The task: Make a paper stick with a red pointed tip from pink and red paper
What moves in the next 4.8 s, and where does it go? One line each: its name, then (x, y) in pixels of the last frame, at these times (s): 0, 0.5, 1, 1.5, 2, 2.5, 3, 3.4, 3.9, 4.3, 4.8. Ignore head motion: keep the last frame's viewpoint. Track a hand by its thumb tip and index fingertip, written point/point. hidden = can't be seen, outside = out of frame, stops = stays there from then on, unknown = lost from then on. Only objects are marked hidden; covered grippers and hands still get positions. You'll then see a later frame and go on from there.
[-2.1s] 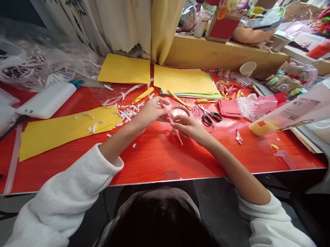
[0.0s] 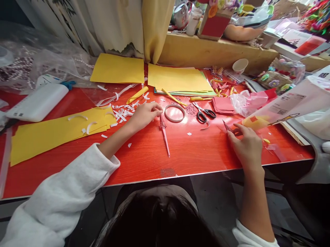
pink rolled paper stick: (165, 136) (164, 139) (164, 140) (172, 132) (172, 137) (178, 130) (178, 129) (175, 122) (168, 123) (168, 123) (168, 127)
red pointed paper tip: (227, 128) (187, 103) (170, 101) (172, 97) (173, 100) (170, 98) (178, 95) (171, 100) (164, 103) (164, 104) (164, 106)
left hand: (163, 112)/(163, 113) (161, 115)/(164, 113) (163, 115)/(162, 117) (160, 118)/(155, 119) (162, 116)/(160, 116) (164, 116)/(160, 119) (160, 118)/(158, 116) (159, 116)/(157, 117) (167, 105)/(165, 110) (165, 111)/(162, 113) (166, 114)/(165, 118)
right hand: (231, 132)/(234, 124) (194, 113)/(189, 113) (179, 94)/(170, 97) (178, 107)/(172, 106) (180, 111)/(172, 109) (173, 109)/(167, 101) (169, 110)/(166, 105) (172, 108)/(171, 100) (168, 116)/(166, 107) (176, 125)/(177, 124) (172, 128)/(174, 129)

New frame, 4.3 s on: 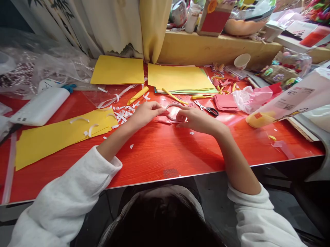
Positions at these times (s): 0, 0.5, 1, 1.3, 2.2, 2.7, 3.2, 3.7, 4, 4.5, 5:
pink rolled paper stick: (169, 123) (170, 127) (180, 124) (179, 124) (178, 125) (179, 126) (180, 126) (182, 119) (184, 121) (183, 123) (183, 123)
red pointed paper tip: (165, 104) (165, 106) (164, 109) (164, 110) (164, 113) (164, 113) (165, 113) (160, 107) (159, 104) (162, 111) (163, 112)
left hand: (166, 110)/(163, 113) (167, 113)/(166, 117) (167, 103)/(168, 106) (168, 105)/(169, 111) (166, 108)/(168, 108) (167, 109)/(168, 108) (168, 109)/(169, 109) (160, 93)/(161, 97) (160, 96)/(160, 97) (164, 105)/(166, 98) (163, 108)/(162, 106)
right hand: (178, 124)/(179, 124) (174, 128)/(176, 128) (170, 119)/(167, 119) (169, 120)/(166, 118) (168, 120)/(165, 119) (168, 121)/(166, 120) (169, 121)/(166, 121) (173, 115)/(167, 113) (174, 116)/(167, 111) (172, 119)/(166, 116) (172, 119)/(164, 115)

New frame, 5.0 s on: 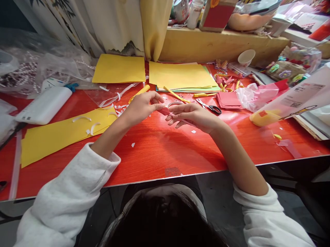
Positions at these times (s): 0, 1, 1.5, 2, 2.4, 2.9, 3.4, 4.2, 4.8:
pink rolled paper stick: (185, 121) (185, 122) (181, 121) (179, 120) (179, 120) (186, 118) (178, 130) (169, 136) (172, 139)
red pointed paper tip: (164, 110) (165, 112) (165, 110) (166, 110) (165, 110) (169, 102) (165, 112) (165, 110) (165, 114)
left hand: (164, 106)/(163, 104) (167, 107)/(167, 110) (165, 104)/(166, 107) (166, 104)/(164, 109) (165, 103)/(164, 105) (164, 97)/(167, 91) (168, 102)/(166, 102) (166, 94)/(167, 103) (169, 102)/(169, 110)
right hand: (173, 118)/(166, 113) (173, 118)/(166, 114) (171, 113)/(165, 110) (169, 113)/(168, 117) (169, 113)/(168, 117) (174, 109)/(172, 113) (169, 115)/(162, 110) (163, 117)/(164, 121) (162, 116)/(161, 123)

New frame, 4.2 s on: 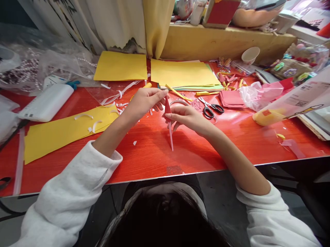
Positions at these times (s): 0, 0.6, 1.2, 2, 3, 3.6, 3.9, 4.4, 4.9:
pink rolled paper stick: (171, 134) (174, 138) (180, 136) (179, 128) (179, 117) (178, 123) (180, 118) (172, 104) (171, 107)
red pointed paper tip: (168, 108) (167, 112) (170, 111) (166, 111) (170, 99) (166, 102) (164, 92) (158, 86) (157, 89)
left hand: (169, 92)/(170, 101) (172, 100)/(171, 108) (172, 99)/(170, 96) (168, 99)/(161, 97) (174, 93)/(169, 101) (169, 90)/(164, 103) (175, 97)/(166, 106) (171, 92)/(166, 99) (172, 97)/(166, 104)
right hand: (165, 115)/(166, 120) (165, 114)/(163, 121) (166, 113)/(167, 122) (167, 109)/(165, 115) (177, 96)/(171, 108) (169, 107)/(167, 114) (172, 103)/(169, 110) (170, 106)/(166, 112) (168, 108)/(165, 117)

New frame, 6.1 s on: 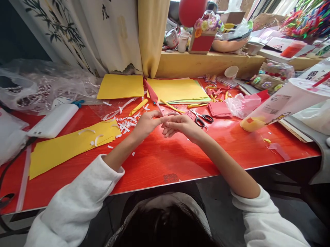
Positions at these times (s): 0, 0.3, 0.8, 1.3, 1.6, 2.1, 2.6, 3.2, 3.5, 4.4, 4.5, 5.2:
pink rolled paper stick: (161, 113) (155, 112) (166, 120) (168, 118) (174, 118) (174, 112) (175, 112) (174, 111) (175, 112) (173, 112) (174, 112) (161, 103)
red pointed paper tip: (152, 93) (143, 93) (169, 97) (173, 98) (179, 95) (185, 96) (183, 94) (193, 94) (192, 94) (184, 100) (180, 102) (180, 100)
left hand: (170, 116)/(167, 122) (166, 113)/(162, 121) (177, 124)/(173, 128) (174, 120)/(171, 129) (170, 113)/(168, 121) (170, 121)/(170, 122) (168, 121)/(172, 122) (168, 112)/(167, 117) (167, 112)/(168, 114) (169, 112)/(169, 111) (171, 114)/(169, 114) (153, 99)/(154, 104)
right hand: (163, 123)/(162, 127) (163, 121)/(161, 128) (169, 116)/(165, 120) (169, 114)/(166, 119) (175, 108)/(174, 114) (174, 107)/(176, 118) (174, 107)/(175, 121) (176, 107)/(176, 114) (175, 108)/(175, 117) (176, 106)/(173, 114) (176, 106)/(173, 115) (174, 110)/(169, 118)

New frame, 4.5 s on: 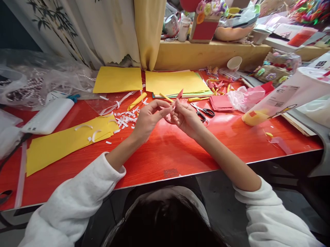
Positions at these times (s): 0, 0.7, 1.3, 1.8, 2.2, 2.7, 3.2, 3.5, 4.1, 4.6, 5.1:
pink rolled paper stick: (174, 105) (160, 96) (159, 120) (160, 121) (160, 121) (159, 120) (159, 121) (159, 121) (160, 122) (160, 122) (162, 127)
red pointed paper tip: (180, 94) (181, 92) (162, 129) (162, 130) (162, 130) (161, 130) (161, 131) stops
thin roll of double-sided tape: (173, 115) (173, 115) (180, 92) (169, 107) (169, 104) (168, 97) (168, 96) (169, 103) (171, 109) (171, 110) (199, 122)
left hand: (171, 107)/(169, 108) (151, 92)/(152, 97) (162, 102)/(164, 117) (164, 110)/(166, 107) (164, 109)/(170, 103) (160, 103)/(165, 101) (163, 105)/(165, 102) (163, 105)/(163, 108) (168, 109)/(166, 106) (165, 111)/(165, 112) (162, 112)/(165, 113)
right hand: (176, 99)/(173, 109) (174, 103)/(169, 112) (183, 98)/(184, 102) (170, 111)/(170, 109) (172, 109)/(175, 107) (175, 109)/(175, 108) (173, 110)/(173, 109) (172, 111)/(167, 105) (171, 110)/(166, 111) (172, 112)/(166, 114) (167, 112)/(163, 114)

